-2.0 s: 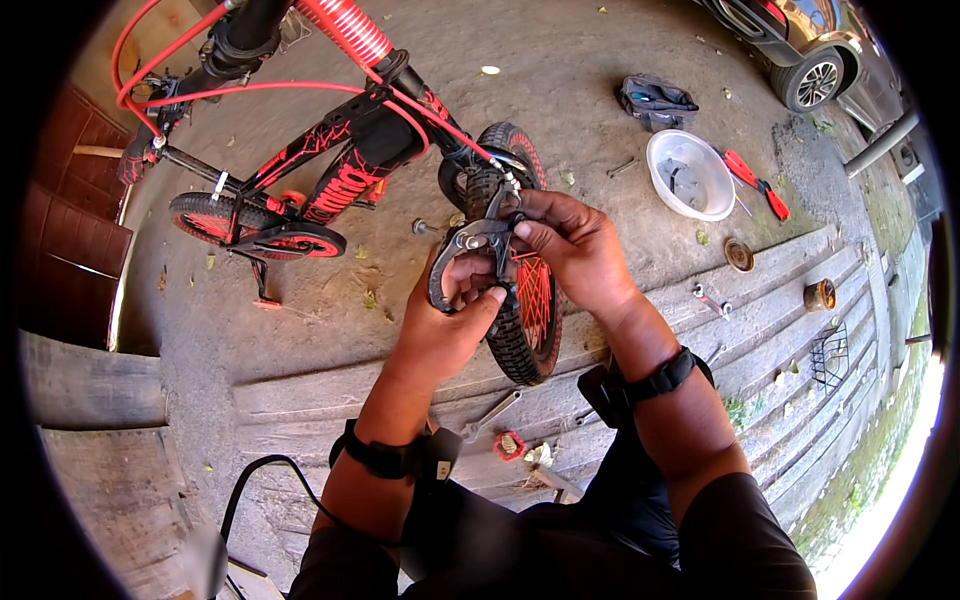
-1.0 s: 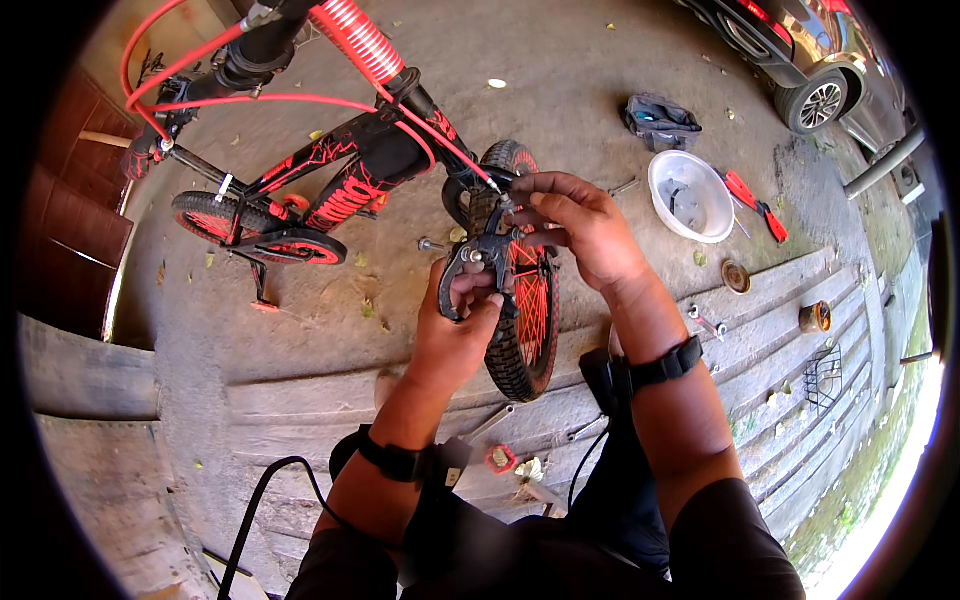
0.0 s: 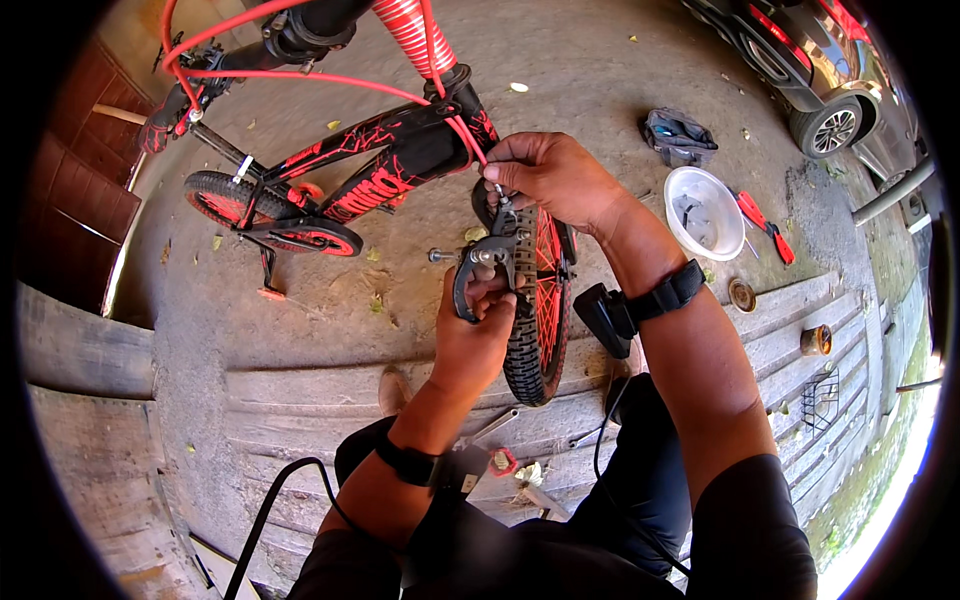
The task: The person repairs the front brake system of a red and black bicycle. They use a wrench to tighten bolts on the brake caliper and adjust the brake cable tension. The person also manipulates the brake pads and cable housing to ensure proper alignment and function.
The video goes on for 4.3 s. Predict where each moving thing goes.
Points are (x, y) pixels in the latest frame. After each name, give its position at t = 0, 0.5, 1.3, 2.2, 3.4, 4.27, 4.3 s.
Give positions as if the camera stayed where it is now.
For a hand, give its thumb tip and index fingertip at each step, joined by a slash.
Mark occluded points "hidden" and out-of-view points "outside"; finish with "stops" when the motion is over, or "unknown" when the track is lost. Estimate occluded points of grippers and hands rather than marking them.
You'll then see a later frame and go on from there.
dark metal brake caliper: (489, 252) (484, 248) (482, 244) (477, 241) stops
left hand: (509, 300)/(496, 270) (502, 296)/(487, 269) (493, 292)/(480, 270) (496, 295)/(480, 271) (498, 297)/(490, 248) stops
right hand: (484, 172)/(484, 178) (487, 173)/(487, 177) (488, 171)/(490, 175) (515, 196)/(512, 201) (513, 234)/(490, 222) (507, 235)/(498, 235) (506, 239)/(499, 241)

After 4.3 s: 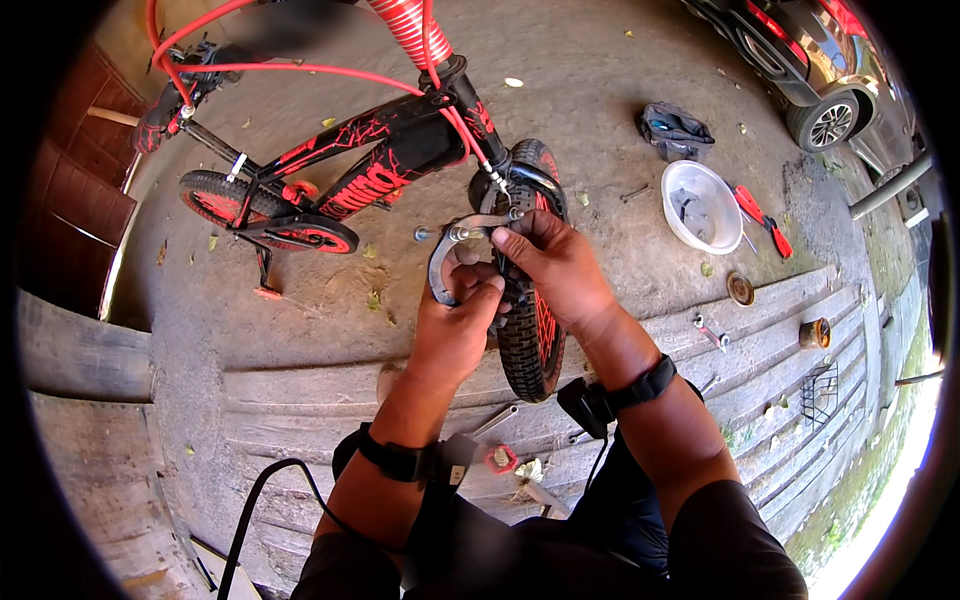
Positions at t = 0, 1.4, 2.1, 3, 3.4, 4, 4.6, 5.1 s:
dark metal brake caliper: (471, 231) (470, 229) (468, 229) (468, 230) (469, 229) (469, 230) (469, 226) (452, 215)
left hand: (498, 282)/(486, 243) (488, 279)/(472, 255) (492, 276)/(475, 251) (488, 277)/(473, 254) (490, 275)/(474, 253) (488, 276)/(483, 246) (485, 272)/(470, 255) (472, 262)/(465, 248)
right hand: (504, 233)/(497, 235) (514, 219)/(502, 203) (517, 212)/(502, 201) (518, 211)/(501, 201) (518, 211)/(502, 200) (518, 211)/(502, 200) (548, 201)/(529, 192) (623, 247)/(614, 241)

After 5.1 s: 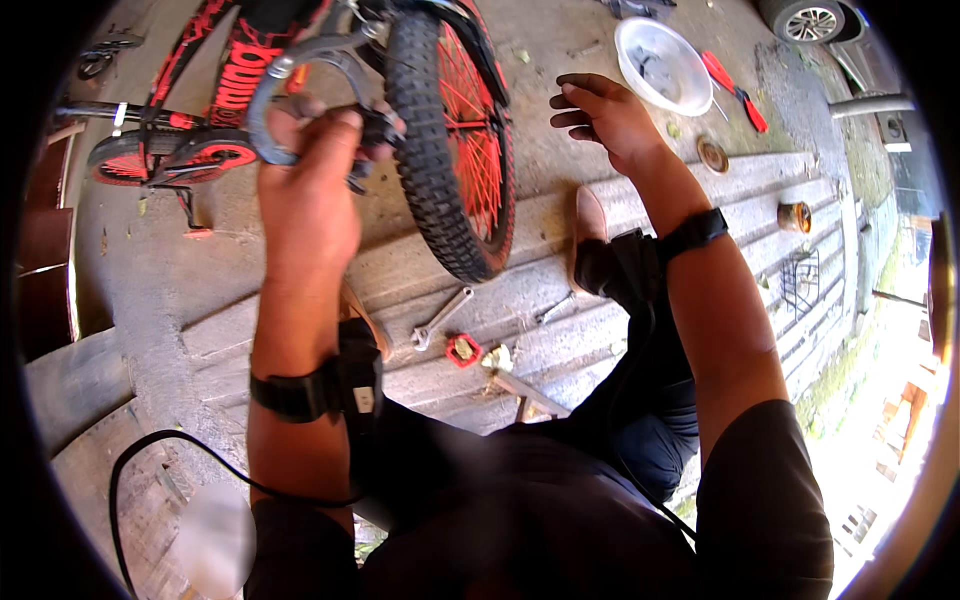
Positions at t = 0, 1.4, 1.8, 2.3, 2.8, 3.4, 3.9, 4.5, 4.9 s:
dark metal brake caliper: (312, 63) (296, 103) (311, 82) (328, 61) (328, 58) (330, 59) (327, 59) (332, 60) (335, 63)
small silver wrench: (557, 307) (556, 325) (558, 282) (640, 92) (530, 27) outside outside outside outside
left hand: (348, 115)/(337, 100) (343, 157)/(305, 126) (346, 139)/(321, 113) (363, 107)/(341, 96) (362, 105)/(338, 94) (364, 108)/(340, 96) (366, 108)/(341, 96) (363, 116)/(340, 98) (366, 120)/(343, 101)
right hand: (569, 87)/(557, 84) (560, 309)/(560, 313) (560, 271)/(561, 274) (664, 128)/(639, 110) (517, 47)/(502, 49) (467, 35)/(453, 16) (444, 13)/outside (443, 17)/(424, 7) (426, 25)/(436, 14)

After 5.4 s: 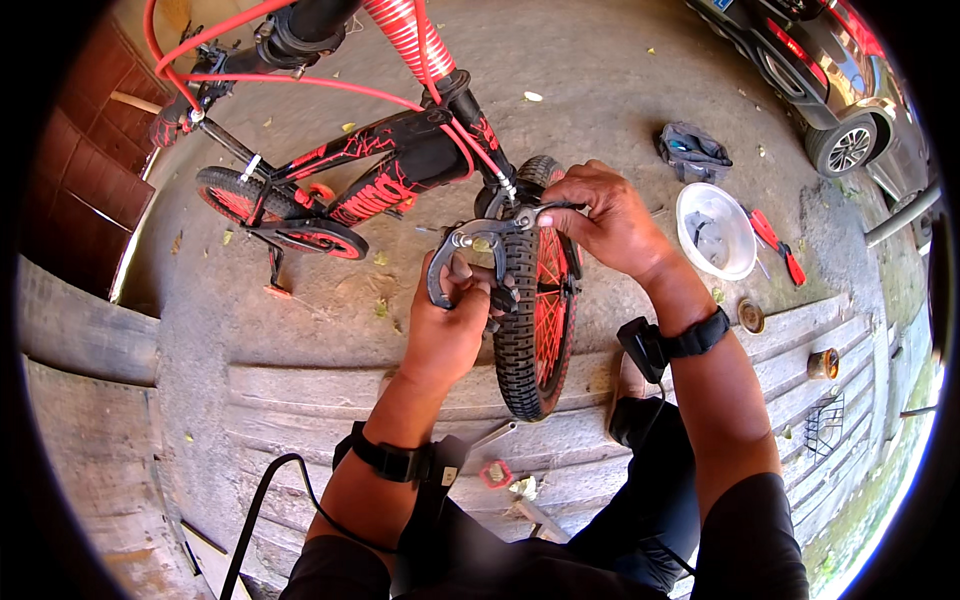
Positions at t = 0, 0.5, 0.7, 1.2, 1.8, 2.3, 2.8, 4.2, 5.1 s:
dark metal brake caliper: (474, 235) (477, 247) (479, 249) (485, 253) (488, 257) (487, 265) stops
small silver wrench: (557, 207) (540, 239) (549, 238) (553, 237) (559, 231) (557, 217) (554, 214) (561, 211) (554, 227)
right hand: (544, 221)/(550, 208) (525, 255)/(524, 245) (515, 265)/(509, 254) (521, 240)/(519, 235) (514, 238)/(512, 238) (510, 232)/(505, 229) (508, 235)/(500, 222) (521, 218)/(503, 211) (513, 243)/(509, 245)

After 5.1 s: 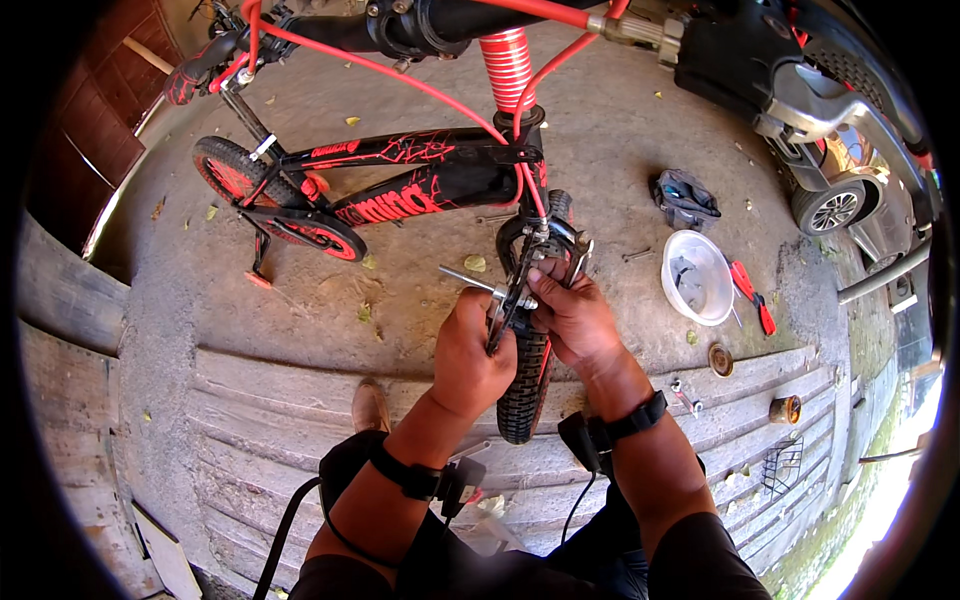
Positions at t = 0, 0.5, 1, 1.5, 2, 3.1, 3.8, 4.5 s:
small silver wrench: (576, 265) (579, 261) (568, 268) (589, 258) (570, 264) (544, 282) (551, 279) (585, 274)
left hand: (501, 319)/(492, 301) (497, 318)/(492, 302) (497, 321)/(488, 299) (493, 319)/(489, 303) (489, 320)/(486, 302) (500, 324)/(491, 307) (511, 332)/(504, 317) (499, 336)/(497, 319)
right hand: (535, 275)/(531, 276) (533, 267)/(535, 267) (530, 277)/(521, 273) (549, 259)/(538, 245) (572, 263)/(558, 265) (542, 293)/(531, 281) (551, 288)/(537, 267) (589, 277)/(587, 261)

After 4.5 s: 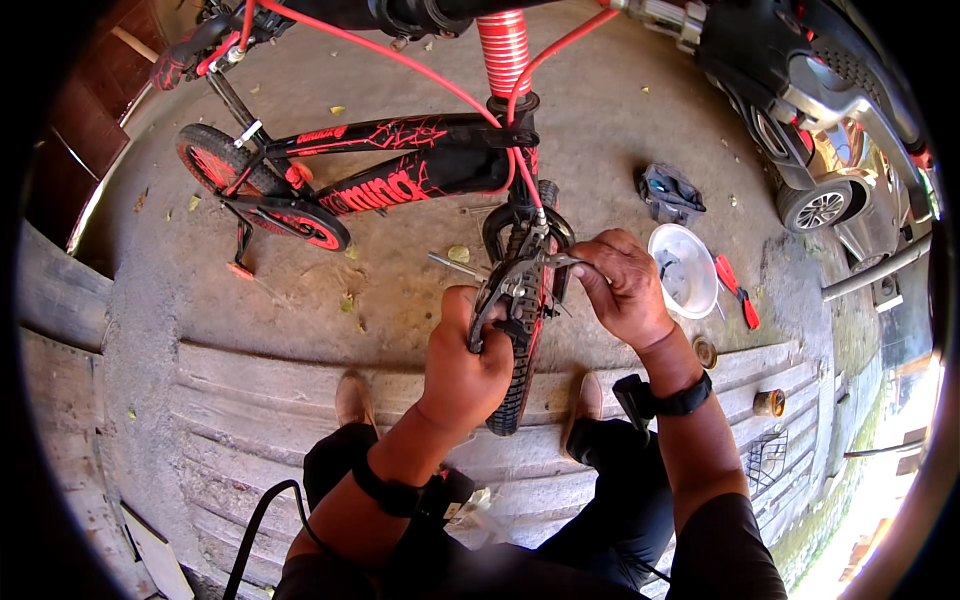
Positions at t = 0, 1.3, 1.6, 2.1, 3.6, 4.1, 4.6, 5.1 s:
left hand: (487, 324)/(485, 307) (487, 323)/(489, 304) (488, 321)/(491, 303) (489, 319)/(491, 304) (498, 325)/(495, 306) (526, 326)/(507, 304) (541, 335)/(522, 306) (534, 327)/(515, 298)
right hand: (578, 265)/(577, 249) (543, 259)/(548, 254) (541, 261)/(546, 253) (544, 267)/(549, 256) (557, 242)/(535, 250) (550, 242)/(531, 250) (548, 242)/(525, 246) (541, 261)/(526, 242)

